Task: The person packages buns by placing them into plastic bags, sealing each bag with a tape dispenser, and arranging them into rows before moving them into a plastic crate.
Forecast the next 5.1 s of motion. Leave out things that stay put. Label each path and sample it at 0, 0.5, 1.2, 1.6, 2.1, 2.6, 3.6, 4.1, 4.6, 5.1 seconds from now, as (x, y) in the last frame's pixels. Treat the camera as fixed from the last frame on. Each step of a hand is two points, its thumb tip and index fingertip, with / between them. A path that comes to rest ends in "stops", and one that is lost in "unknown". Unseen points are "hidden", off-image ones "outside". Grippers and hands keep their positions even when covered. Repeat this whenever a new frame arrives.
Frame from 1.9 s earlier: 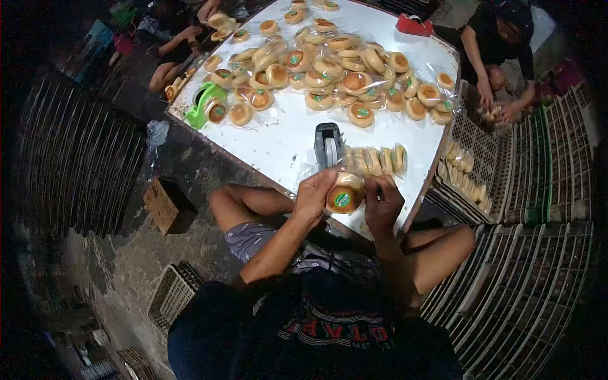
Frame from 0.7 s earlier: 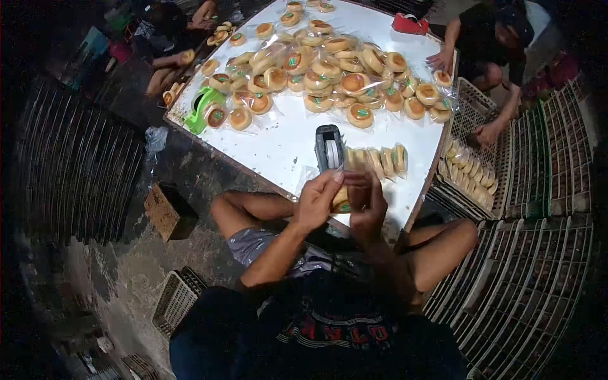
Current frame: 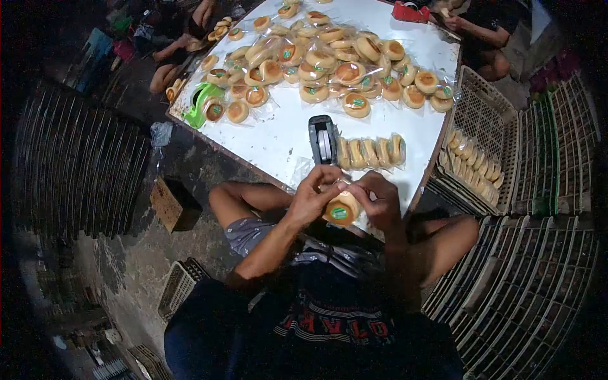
bagged round bun with green sticker: (341, 209) (316, 200) (302, 181) (331, 198) (408, 149) stops
bagged round bun with green sticker: (313, 92) (313, 92) (313, 92) (313, 92) (313, 92) (316, 93) (314, 99) (285, 137) (332, 196) (334, 197)
left hand: (342, 184)/(342, 182) (312, 186)/(306, 169) (299, 186)/(298, 164) (326, 209)/(338, 192) (331, 119)/(324, 113) (310, 86)/(287, 90) (308, 99)/(306, 104) (282, 141)/(282, 127) (328, 178)/(332, 170) (333, 174)/(336, 161)
right hand: (351, 190)/(356, 186) (316, 203)/(321, 186) (345, 188)/(351, 188) (324, 205)/(335, 172) (405, 153)/(414, 147) (463, 255)/(470, 218) (402, 263)/(386, 212) (423, 244)/(462, 149) (348, 178)/(353, 177) (345, 185)/(354, 167)

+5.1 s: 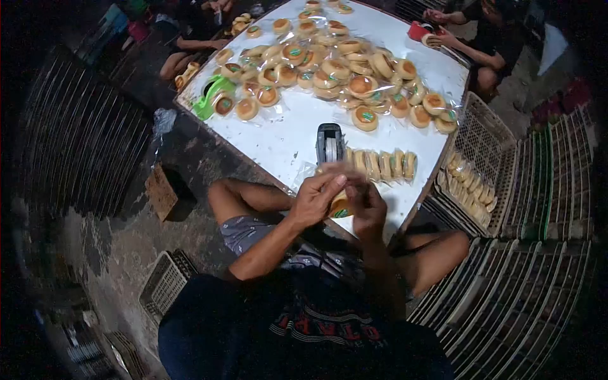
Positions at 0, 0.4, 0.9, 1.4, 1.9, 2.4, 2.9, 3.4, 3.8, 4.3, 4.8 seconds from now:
bagged round bun with green sticker: (339, 203) (343, 214) (332, 226) (321, 194) (311, 188) (346, 203) (420, 164) stops
bagged round bun with green sticker: (365, 118) (365, 118) (365, 118) (365, 118) (365, 118) (365, 118) (366, 121) (347, 185) (340, 195) (332, 199) (341, 219)
left hand: (343, 181)/(346, 169) (356, 201)/(352, 198) (331, 202)/(331, 205) (304, 185)/(315, 179) (311, 189)/(312, 167) (350, 173)/(359, 180) (376, 122)/(365, 105) (352, 187)/(347, 170) (333, 171)/(343, 171) (322, 167)/(320, 151) (345, 200)/(343, 201)
right hand: (351, 192)/(361, 177) (376, 189)/(379, 172) (345, 199)/(350, 201) (321, 183)/(330, 180) (345, 193)/(355, 194) (357, 210)/(365, 179) (417, 167)/(431, 163) (361, 179)/(359, 177) (372, 172)/(362, 176) (343, 186)/(341, 173) (362, 185)/(366, 184)

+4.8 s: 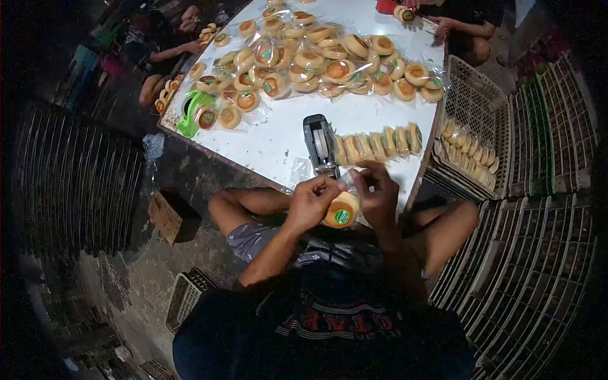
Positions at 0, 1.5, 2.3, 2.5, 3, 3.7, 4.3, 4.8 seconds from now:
bagged round bun with green sticker: (341, 211) (311, 185) (425, 131) hidden hidden hidden hidden hidden
bunch of bagged buns: hidden (377, 142) (404, 139) (413, 136) (477, 96) (460, 109) stops
bagged round bun with green sticker: (417, 74) (417, 74) (417, 74) (417, 74) (417, 74) (417, 74) (421, 73) (346, 192)
left hand: (341, 191)/(340, 192) (321, 198)/(315, 169) (375, 142)/(376, 143) (396, 132)/(380, 131) (463, 85)/(453, 81) (461, 116)/(455, 118) (388, 180)/(372, 148) (347, 186)/(351, 175)
right hand: (355, 173)/(359, 171) (314, 199)/(327, 199) (413, 135)/(430, 122) (406, 142)/(429, 117) (475, 100)/(494, 98) (463, 110)/(473, 109) (415, 78)/(417, 82) (368, 178)/(373, 180)

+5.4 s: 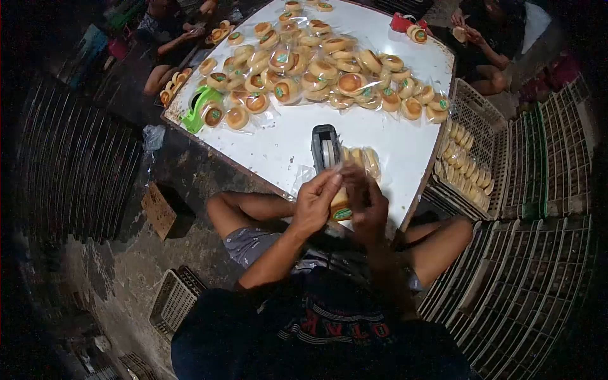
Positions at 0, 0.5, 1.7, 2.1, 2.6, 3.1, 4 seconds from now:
bagged round bun with green sticker: (341, 204) (346, 216) (312, 192) (320, 193) (390, 162) stops
left hand: (339, 178)/(345, 169) (357, 197)/(353, 196) (303, 183)/(308, 175) (328, 204)/(323, 177) (318, 169)/(323, 166) (358, 209)/(372, 206) (342, 284)/(331, 276)
right hand: (350, 189)/(354, 172) (368, 188)/(368, 175) (324, 179)/(332, 179) (327, 204)/(338, 203) (379, 160)/(396, 153) (366, 237)/(344, 258) (320, 239)/(304, 196)

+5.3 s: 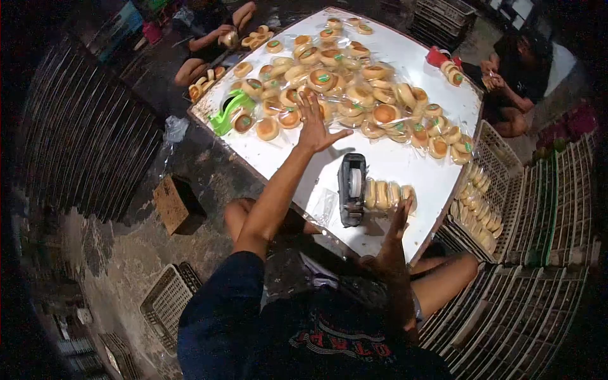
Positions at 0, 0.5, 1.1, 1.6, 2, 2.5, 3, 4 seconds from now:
bagged round bun with green sticker: (320, 111) (324, 115) (362, 251) (353, 235) (355, 230) (361, 252) (362, 257) (327, 217)
left hand: (350, 134)/(313, 93) (335, 115)/(332, 114) (368, 252)/(372, 229) (350, 204)/(362, 208) (352, 228)/(354, 207) (369, 230)/(367, 229) (368, 233)/(365, 234) (332, 219)/(334, 202)
right hand: (407, 205)/(406, 195) (368, 248)/(414, 208) (379, 236)/(381, 232) (386, 216)/(398, 205) (375, 225)/(369, 210) (379, 233)/(383, 227) (379, 238)/(383, 234) (360, 227)/(366, 227)

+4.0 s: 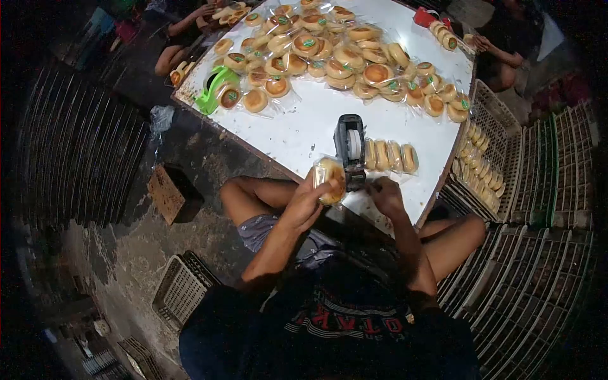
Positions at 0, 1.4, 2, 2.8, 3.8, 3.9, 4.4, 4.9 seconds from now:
bagged round bun with green sticker: (329, 181) hidden (422, 157) stops
bagged round golden bun: (377, 74) (422, 152) (371, 190) (363, 204) (358, 186) (348, 186) (337, 183) (366, 203)
left hand: (335, 183)/(334, 165) (430, 140)/(428, 137) (371, 164)/(375, 165) (375, 191)/(371, 186) (358, 187)/(358, 173) (342, 182)/(349, 174) (344, 187)/(343, 166) (361, 174)/(375, 180)
right hand: (364, 189)/(370, 189) (413, 156)/(438, 143) (399, 169)/(398, 171) (402, 174)/(396, 159) (356, 196)/(370, 176) (358, 172)/(363, 172) (370, 187)/(378, 185) (377, 205)/(381, 172)

